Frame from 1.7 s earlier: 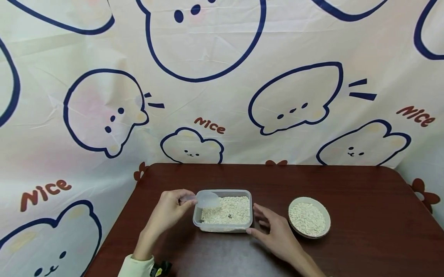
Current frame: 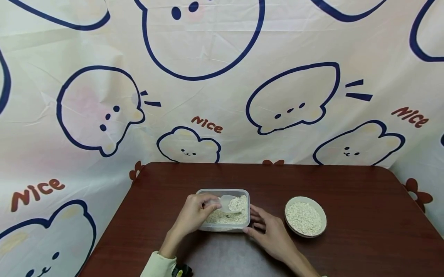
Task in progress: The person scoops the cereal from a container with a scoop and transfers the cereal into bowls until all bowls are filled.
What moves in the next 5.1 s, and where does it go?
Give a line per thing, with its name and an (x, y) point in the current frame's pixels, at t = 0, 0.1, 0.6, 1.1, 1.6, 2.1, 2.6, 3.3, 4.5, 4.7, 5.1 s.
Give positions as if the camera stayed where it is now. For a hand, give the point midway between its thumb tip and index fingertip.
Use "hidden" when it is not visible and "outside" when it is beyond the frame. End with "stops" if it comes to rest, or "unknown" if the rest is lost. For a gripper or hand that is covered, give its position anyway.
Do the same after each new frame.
translucent plastic scoop: (228, 203) (228, 203) (219, 199) (214, 195) (217, 191) (236, 188) (257, 189) (279, 194) (291, 200) stops
left hand: (217, 205) (215, 204) (205, 199) (199, 196) (202, 193) (219, 190) (240, 189) (265, 194) (282, 197) stops
right hand: (241, 216) (241, 216) (243, 216) (247, 215) (254, 214) (267, 212) (286, 214) (309, 212) (314, 223) stops

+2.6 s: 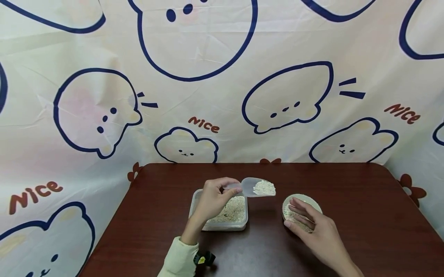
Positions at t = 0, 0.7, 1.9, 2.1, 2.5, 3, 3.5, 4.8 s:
translucent plastic scoop: (254, 187) (276, 192) (287, 198) (288, 197) (286, 196) (273, 188) (247, 182) (202, 190)
left hand: (237, 188) (262, 192) (278, 195) (277, 195) (276, 193) (260, 187) (232, 182) (187, 192)
right hand: (283, 211) (306, 209) (311, 220) (311, 220) (311, 221) (314, 217) (306, 211) (260, 210)

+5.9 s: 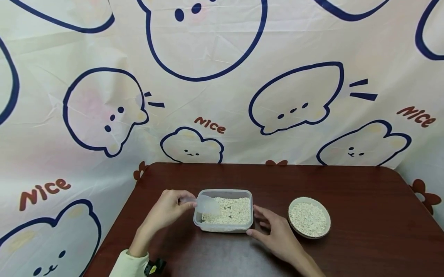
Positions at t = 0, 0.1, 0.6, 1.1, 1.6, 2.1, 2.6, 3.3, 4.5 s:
translucent plastic scoop: (205, 204) (206, 205) (221, 210) (231, 209) (231, 208) (229, 207) (221, 203) (218, 196) (267, 194)
left hand: (193, 204) (193, 205) (210, 210) (220, 211) (220, 211) (216, 209) (206, 204) (203, 197) (251, 195)
right hand: (245, 218) (244, 218) (244, 217) (243, 217) (243, 217) (243, 217) (244, 218) (253, 217) (300, 217)

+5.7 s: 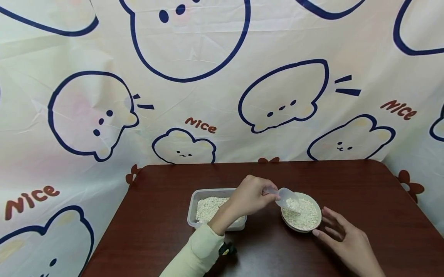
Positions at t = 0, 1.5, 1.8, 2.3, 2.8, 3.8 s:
translucent plastic scoop: (285, 199) (280, 193) (262, 186) (231, 183) (210, 189) (197, 200)
left hand: (275, 196) (264, 191) (246, 185) (214, 184) (195, 190) (185, 202)
right hand: (312, 219) (314, 217) (315, 211) (293, 209) (262, 213) (238, 215)

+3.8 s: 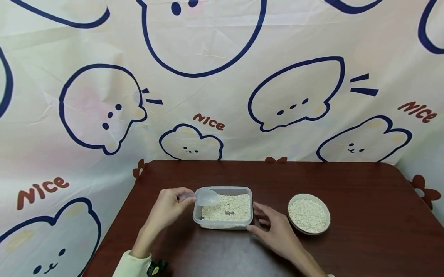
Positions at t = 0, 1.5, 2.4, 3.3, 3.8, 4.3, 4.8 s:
translucent plastic scoop: (203, 197) (230, 201) (214, 193) (243, 187) (266, 191) (284, 194) (296, 198)
left hand: (192, 199) (218, 203) (198, 195) (227, 190) (250, 191) (269, 193) (283, 196)
right hand: (244, 214) (243, 214) (248, 212) (271, 210) (300, 213) (319, 213) (321, 219)

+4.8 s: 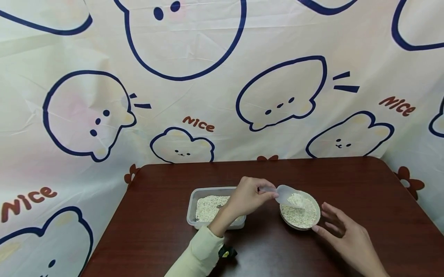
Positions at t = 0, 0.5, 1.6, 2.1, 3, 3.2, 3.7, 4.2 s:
translucent plastic scoop: (285, 195) (285, 198) (283, 194) (273, 189) (236, 186) (228, 187) (212, 194) (206, 205)
left hand: (273, 194) (274, 195) (272, 192) (259, 189) (220, 188) (213, 189) (196, 195) (192, 205)
right hand: (311, 215) (309, 216) (309, 217) (310, 216) (299, 209) (293, 209) (278, 207) (267, 211)

